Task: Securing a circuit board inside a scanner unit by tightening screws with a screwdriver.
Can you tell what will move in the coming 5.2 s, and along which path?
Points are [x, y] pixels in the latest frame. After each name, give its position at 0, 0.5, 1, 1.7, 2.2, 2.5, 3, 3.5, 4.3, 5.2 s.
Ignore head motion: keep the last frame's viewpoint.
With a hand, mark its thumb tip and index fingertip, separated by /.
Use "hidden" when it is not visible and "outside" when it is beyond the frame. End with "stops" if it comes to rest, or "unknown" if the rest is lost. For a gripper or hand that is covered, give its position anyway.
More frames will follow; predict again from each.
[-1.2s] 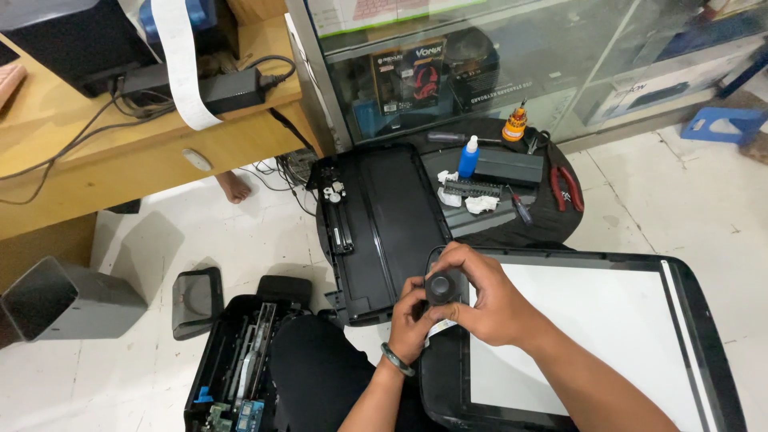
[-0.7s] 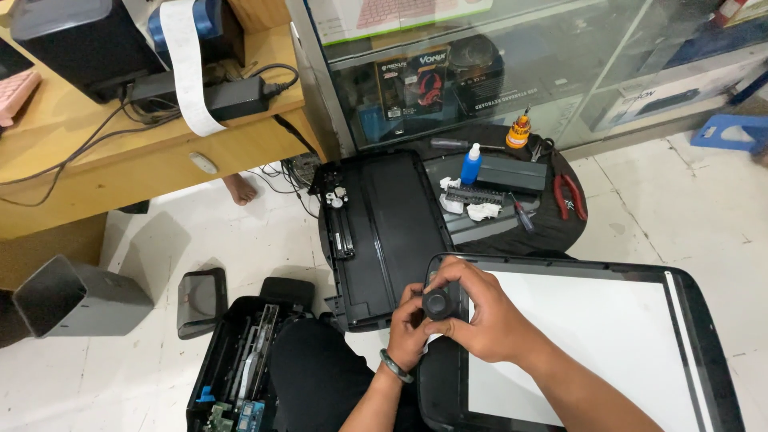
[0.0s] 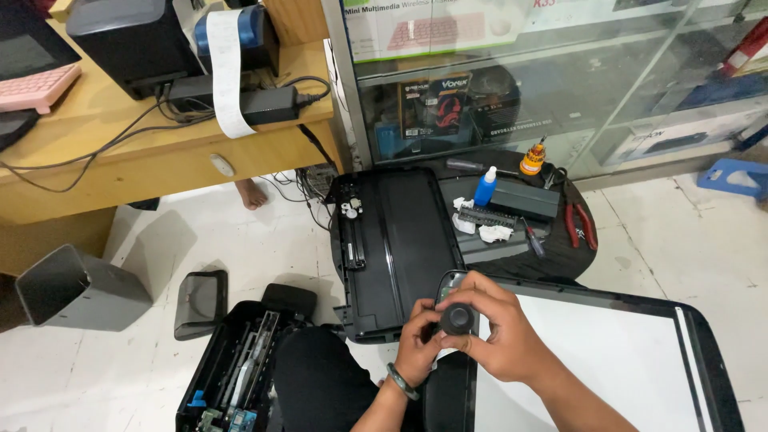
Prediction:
black-handled screwdriver: [456, 320] [448, 323] [454, 315] [441, 332] [440, 329] [444, 325] [457, 306] [449, 314] [455, 315] [456, 317]
left hand: [449, 335]/[449, 326] [453, 334]/[447, 333] [452, 335]/[448, 331] [449, 344]/[446, 313] [450, 347]/[450, 309] [446, 342]/[451, 313] [452, 329]/[458, 321] [450, 329]/[454, 326] stops
right hand: [437, 343]/[441, 313] [444, 352]/[435, 320] [451, 337]/[443, 308] [435, 354]/[442, 325] [424, 352]/[418, 296] [430, 349]/[428, 322] [464, 335]/[428, 280] [450, 336]/[432, 297] [446, 338]/[444, 307] [444, 335]/[457, 315]

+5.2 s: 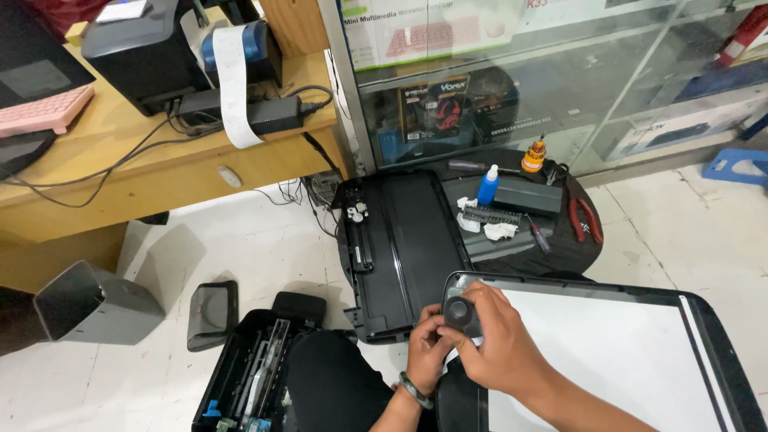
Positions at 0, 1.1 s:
right hand: [447, 332]/[457, 311] [460, 335]/[438, 296]

